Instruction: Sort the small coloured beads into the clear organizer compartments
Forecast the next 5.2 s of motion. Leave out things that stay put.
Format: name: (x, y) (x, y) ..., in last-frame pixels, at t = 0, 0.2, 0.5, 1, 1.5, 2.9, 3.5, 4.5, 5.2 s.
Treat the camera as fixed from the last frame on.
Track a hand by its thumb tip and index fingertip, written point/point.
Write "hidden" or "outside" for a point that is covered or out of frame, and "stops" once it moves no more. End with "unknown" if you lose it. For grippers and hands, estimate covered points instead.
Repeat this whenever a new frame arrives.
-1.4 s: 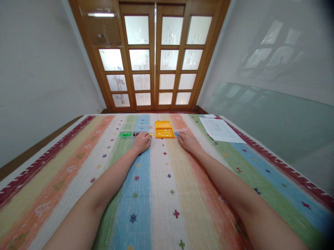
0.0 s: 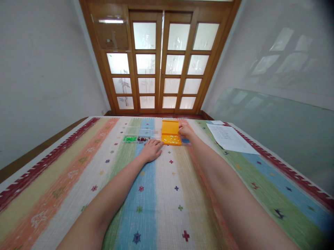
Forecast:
clear box for blue beads: (185, 141) (185, 141) (185, 141) (185, 141) (185, 141) (185, 141) (185, 141) (185, 141) (195, 140)
clear box of green beads: (130, 138) (130, 138) (130, 138) (130, 138) (130, 138) (130, 138) hidden (134, 139) (139, 138)
small clear box for yellow beads: hidden hidden hidden hidden hidden (153, 139) hidden hidden (162, 139)
left hand: (161, 151)/(164, 144) (161, 151)/(164, 143) (160, 150)/(163, 141) (160, 149)/(163, 145) (144, 137)/(145, 130) (150, 149)/(149, 139) (139, 134)/(138, 127) (135, 145)/(134, 136) (146, 146)/(143, 136)

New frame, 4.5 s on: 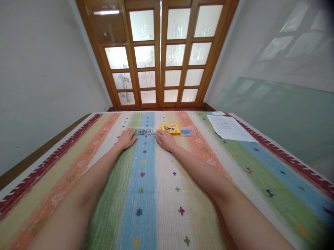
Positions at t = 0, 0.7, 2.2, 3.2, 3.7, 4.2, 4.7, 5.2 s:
yellow plastic case with picture lid: (171, 129) (176, 129) (189, 128) (190, 128) stops
clear box for blue beads: (187, 132) (193, 131) (208, 130) stops
clear box of green beads: (135, 132) (140, 131) (152, 129) stops
clear box of dark beads: (146, 131) (151, 131) (165, 129) stops
small clear box for yellow beads: hidden (162, 131) (176, 130) stops
left hand: (137, 138)/(136, 130) (147, 138)/(144, 129) (161, 136)/(158, 127) (160, 136)/(158, 128) (159, 136)/(158, 128) (159, 149)/(159, 139) (160, 151)/(160, 139) (162, 150)/(160, 139)
right hand: (157, 139)/(155, 135) (180, 135)/(181, 129) (196, 132)/(195, 128) (217, 133)/(217, 132) (188, 133)/(186, 131) (164, 149)/(164, 140) (163, 152)/(163, 140) (162, 152)/(162, 139)

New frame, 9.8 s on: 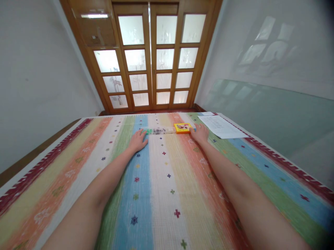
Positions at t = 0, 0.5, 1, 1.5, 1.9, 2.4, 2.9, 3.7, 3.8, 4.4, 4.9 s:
yellow plastic case with picture lid: (183, 128) (177, 129) (157, 131) (160, 131) stops
clear box for blue beads: (195, 129) (190, 129) (171, 131) (174, 131) (164, 131) (148, 141) (146, 142) (146, 140) (146, 139) (150, 139) (146, 137)
clear box of green beads: (148, 131) (142, 132) (121, 134) stops
clear box of dark beads: (159, 131) (153, 132) (132, 134) stops
small clear box for yellow beads: (170, 130) (164, 131) (144, 133) stops
left hand: (147, 140)/(147, 132) (142, 137)/(141, 131) (120, 136)/(120, 133) (123, 138)/(120, 131) (126, 135)/(124, 130) (151, 144)/(150, 134) (150, 147)/(149, 134) (144, 143)/(146, 131) (142, 143)/(147, 132) (143, 143)/(152, 136) (146, 143)/(143, 130)
right hand: (192, 128)/(196, 125) (184, 130)/(187, 126) (167, 137)/(167, 130) (175, 134)/(176, 130) (168, 133)/(167, 128) (154, 144)/(151, 137) (151, 144)/(150, 140) (156, 136)/(153, 134) (156, 138)/(153, 135) (155, 141)/(152, 134) (152, 144)/(149, 132)

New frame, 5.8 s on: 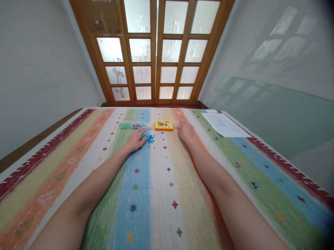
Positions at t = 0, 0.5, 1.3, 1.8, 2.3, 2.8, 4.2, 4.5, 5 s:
yellow plastic case with picture lid: (164, 125) (161, 125) (162, 128) (156, 125) (156, 124) (159, 124) (155, 127) (153, 128) (154, 125)
left hand: (147, 138)/(147, 132) (149, 142)/(153, 134) (153, 142)/(155, 131) (149, 136)/(150, 129) (143, 133)/(145, 131) (143, 134)/(146, 133) (144, 127)/(142, 128) (145, 129)/(142, 126) (146, 129)/(145, 126)
right hand: (179, 126)/(178, 123) (164, 129)/(163, 122) (166, 126)/(165, 122) (167, 123)/(164, 121) (165, 127)/(164, 126) (165, 129)/(163, 128) (162, 125)/(163, 121) (160, 127)/(162, 120) (161, 131)/(156, 124)

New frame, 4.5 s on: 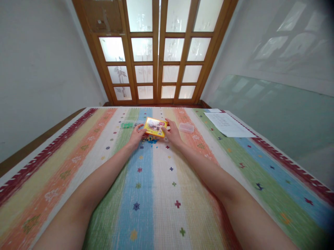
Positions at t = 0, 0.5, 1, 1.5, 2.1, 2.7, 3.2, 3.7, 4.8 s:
yellow plastic case with picture lid: (156, 128) (157, 125) (167, 124) stops
small clear box for yellow beads: (151, 125) (151, 125) (151, 125) (152, 126) (149, 132) (151, 132) (153, 134) (147, 130) hidden
left hand: (147, 129)/(145, 126) (148, 129)/(148, 126) (142, 132)/(145, 131) (144, 133)/(147, 133) (148, 132)/(147, 127) (148, 137)/(148, 125) (149, 140)/(156, 130) (148, 131)/(145, 126) (137, 131)/(138, 128)
right hand: (163, 127)/(164, 119) (164, 131)/(159, 124) (171, 129)/(168, 124) (153, 129)/(152, 125) (151, 135)/(149, 131) (158, 129)/(155, 127) (158, 133)/(154, 130) (150, 136)/(147, 127) (144, 128)/(143, 122)

